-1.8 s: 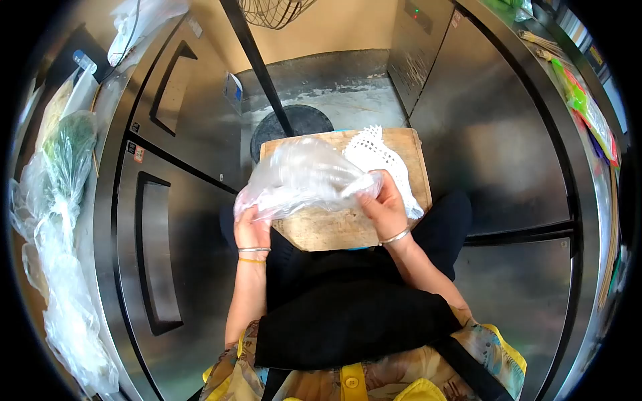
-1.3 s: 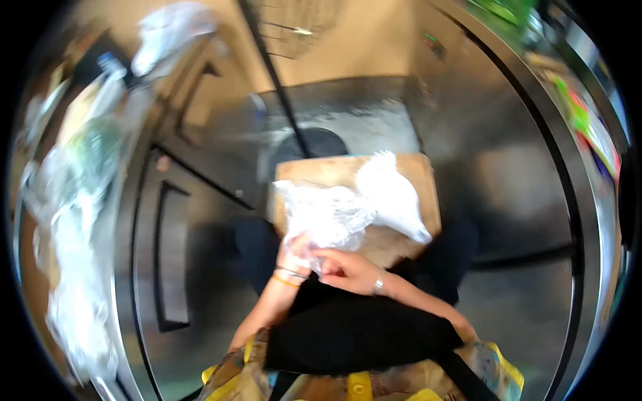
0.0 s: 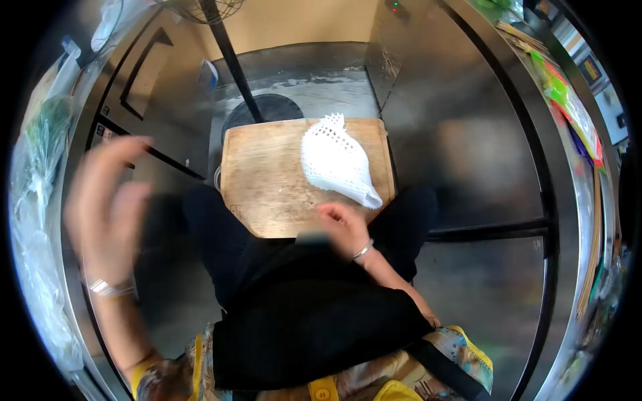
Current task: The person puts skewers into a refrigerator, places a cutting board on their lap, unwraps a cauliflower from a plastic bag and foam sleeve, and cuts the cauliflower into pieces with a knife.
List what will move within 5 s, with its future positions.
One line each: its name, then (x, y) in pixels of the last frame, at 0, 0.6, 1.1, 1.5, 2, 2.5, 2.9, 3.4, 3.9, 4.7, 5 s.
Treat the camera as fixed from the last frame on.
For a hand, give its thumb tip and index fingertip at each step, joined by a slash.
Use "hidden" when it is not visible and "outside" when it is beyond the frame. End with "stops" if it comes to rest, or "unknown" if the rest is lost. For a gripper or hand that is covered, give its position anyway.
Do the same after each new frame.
white foam net sleeve: (337, 160) (330, 164) (299, 198) (293, 199) (294, 207) (295, 206) (310, 203) (308, 197) (316, 201) (230, 177) (216, 169)
cauliflower head: hidden hidden hidden hidden (295, 184) (305, 185) (326, 187) (338, 194) (349, 184) (354, 164) (326, 178)
left hand: (139, 182)/(137, 147) (308, 162)/(294, 142) (276, 177)/(282, 163) (289, 194)/(275, 173) (273, 196)/(274, 187) (279, 172)/(280, 168) (279, 184)/(283, 185) (283, 172)/(291, 168) (312, 200)/(313, 188) (214, 189)/(217, 181) (198, 190)/(206, 177)
right hand: (321, 220)/(320, 212) (364, 200)/(364, 200) (316, 182)/(316, 168) (300, 202)/(305, 199) (297, 195)/(303, 171) (301, 197)/(310, 177) (336, 193)/(348, 185) (342, 204)/(345, 184) (366, 180)/(368, 170) (379, 165)/(369, 160) (341, 173)/(343, 171)

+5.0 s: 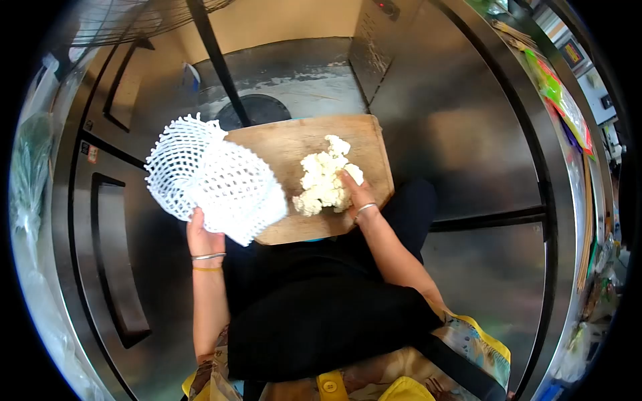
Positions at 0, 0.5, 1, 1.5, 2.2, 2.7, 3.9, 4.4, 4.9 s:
white foam net sleeve: (214, 180) (246, 183) (296, 187) (296, 172) (292, 187) (304, 198) outside (399, 388) hidden
left hand: (197, 205)/(204, 189) (226, 201)/(227, 181) (275, 244)/(262, 182) (285, 226)/(276, 187) (291, 250)/(271, 209) (311, 240)/(289, 203) (284, 192)/(273, 179) (239, 189)/(225, 187) (219, 191)/(209, 195)
right hand: (342, 172)/(342, 169) (365, 180)/(373, 173) (325, 191)/(319, 176) (286, 228)/(291, 192) (283, 207)/(282, 189) (312, 214)/(278, 214) outside (392, 387)/(390, 394) (418, 337)/(415, 343)

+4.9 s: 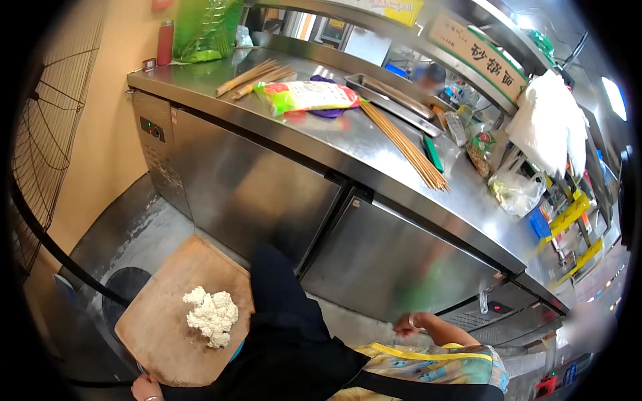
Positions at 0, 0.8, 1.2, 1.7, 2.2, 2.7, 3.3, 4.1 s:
cauliflower head: (212, 315) (212, 315) (213, 306) (212, 310) (208, 321) (213, 320) (178, 311) (189, 325)
green-handled utility knife: (432, 153) (448, 145) (483, 126) (256, 295) (241, 311) (249, 309) (248, 305) (209, 307)
left hand: (153, 372)/(150, 379) (143, 362)/(143, 364) (212, 316)/(194, 310) (208, 312)/(197, 309) (196, 323)/(196, 325) (202, 321)/(199, 323) (190, 329)/(169, 305) (206, 338)/(186, 320)
right hand: (391, 331)/(395, 335) (438, 139)/(441, 141) (483, 117)/(469, 109) (259, 306)/(247, 295) (250, 319)/(245, 315) (252, 317)/(248, 313) (251, 314)/(248, 310) (219, 322)/(208, 304)

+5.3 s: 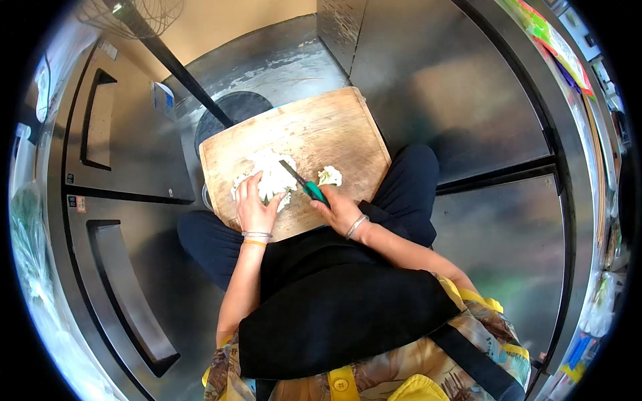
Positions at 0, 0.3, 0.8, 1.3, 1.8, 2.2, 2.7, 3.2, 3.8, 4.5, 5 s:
cauliflower head: (267, 180) (267, 179) (267, 178) (267, 179) (259, 186) (257, 187) (257, 187) (263, 194) stops
green-handled utility knife: (309, 187) (304, 195) (295, 194) (294, 200) (322, 186) (286, 201) (277, 198) (318, 182) (282, 195) (271, 189) (300, 174)
left hand: (281, 196)/(260, 172) (281, 196)/(262, 175) (279, 191)/(263, 177) (277, 191)/(262, 178) (260, 202)/(254, 187) (259, 203)/(252, 189) (258, 204)/(252, 191) (250, 212)/(252, 194) (264, 204)/(251, 189) (265, 206)/(252, 191) (258, 217)/(247, 196)
right hand: (314, 202)/(317, 192) (311, 211)/(318, 204) (303, 209)/(312, 204) (300, 215)/(307, 210) (328, 205)/(335, 196) (296, 217)/(305, 209) (285, 213)/(294, 206) (324, 200)/(333, 195) (293, 209)/(299, 201) (282, 203)/(287, 195) (306, 192)/(314, 185)

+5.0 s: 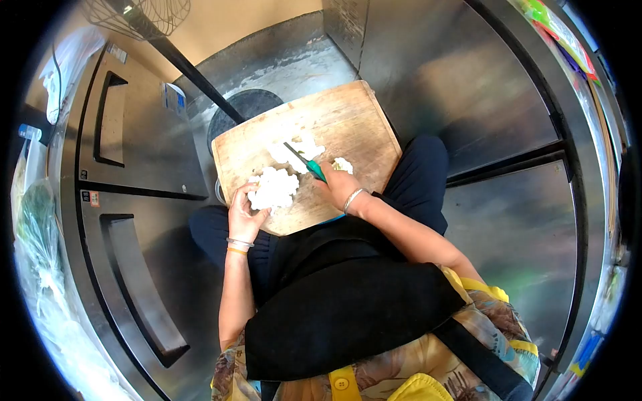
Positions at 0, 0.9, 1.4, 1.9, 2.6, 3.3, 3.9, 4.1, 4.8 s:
cauliflower head: (273, 188) (266, 186) (266, 186) (265, 187) (264, 191) (226, 193) (244, 184) (246, 185) (254, 192)
green-handled utility knife: (310, 165) (292, 205) (293, 205) (295, 201) (302, 196) (301, 214) (315, 200) (303, 195) (285, 210)
left hand: (269, 209)/(259, 189) (266, 207)/(248, 193) (266, 205)/(249, 192) (267, 207)/(250, 194) (268, 207)/(251, 198) (216, 205)/(220, 190) (233, 199)/(237, 193) (236, 200)/(238, 193) (255, 209)/(242, 198)
right hand: (316, 183)/(324, 177) (305, 220)/(312, 211) (305, 217)/(312, 210) (307, 216)/(311, 206) (312, 209)/(320, 201) (314, 224)/(316, 214) (325, 210)/(324, 197) (317, 212)/(318, 198) (295, 221)/(301, 210)

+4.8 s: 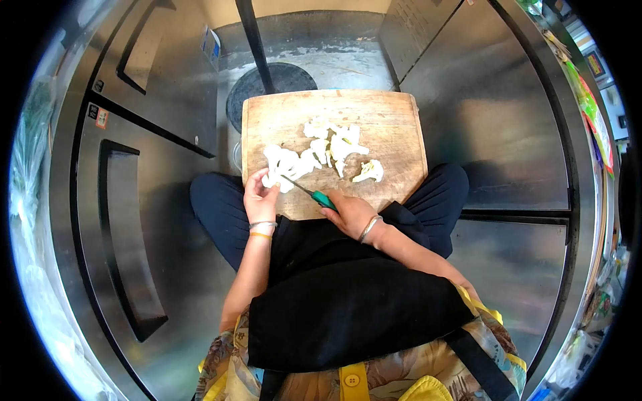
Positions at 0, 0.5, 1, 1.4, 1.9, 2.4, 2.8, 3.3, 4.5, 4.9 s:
cauliflower head: (283, 166) (294, 168) (297, 166) (297, 164) (298, 164) (295, 167) (297, 163) (290, 167) (290, 173) (285, 177)
green-handled utility knife: (315, 195) (321, 195) (321, 190) (325, 191) (337, 166) (297, 158) (320, 152) (356, 138) (308, 189) (295, 163)
left hand: (279, 184)/(268, 169) (287, 190)/(278, 176) (291, 188)/(283, 173) (290, 185)/(282, 171) (292, 187)/(284, 172) (293, 188)/(290, 172) (291, 186)/(287, 169) (286, 175)/(276, 166) (293, 189)/(276, 177) (292, 194)/(281, 181)
right hand: (324, 210)/(332, 200) (329, 210)/(338, 200) (327, 205)/(338, 198) (332, 206)/(339, 197) (335, 192)/(343, 171) (309, 177)/(309, 156) (315, 170)/(321, 146) (346, 153)/(349, 149) (313, 203)/(323, 193) (305, 183)/(309, 163)

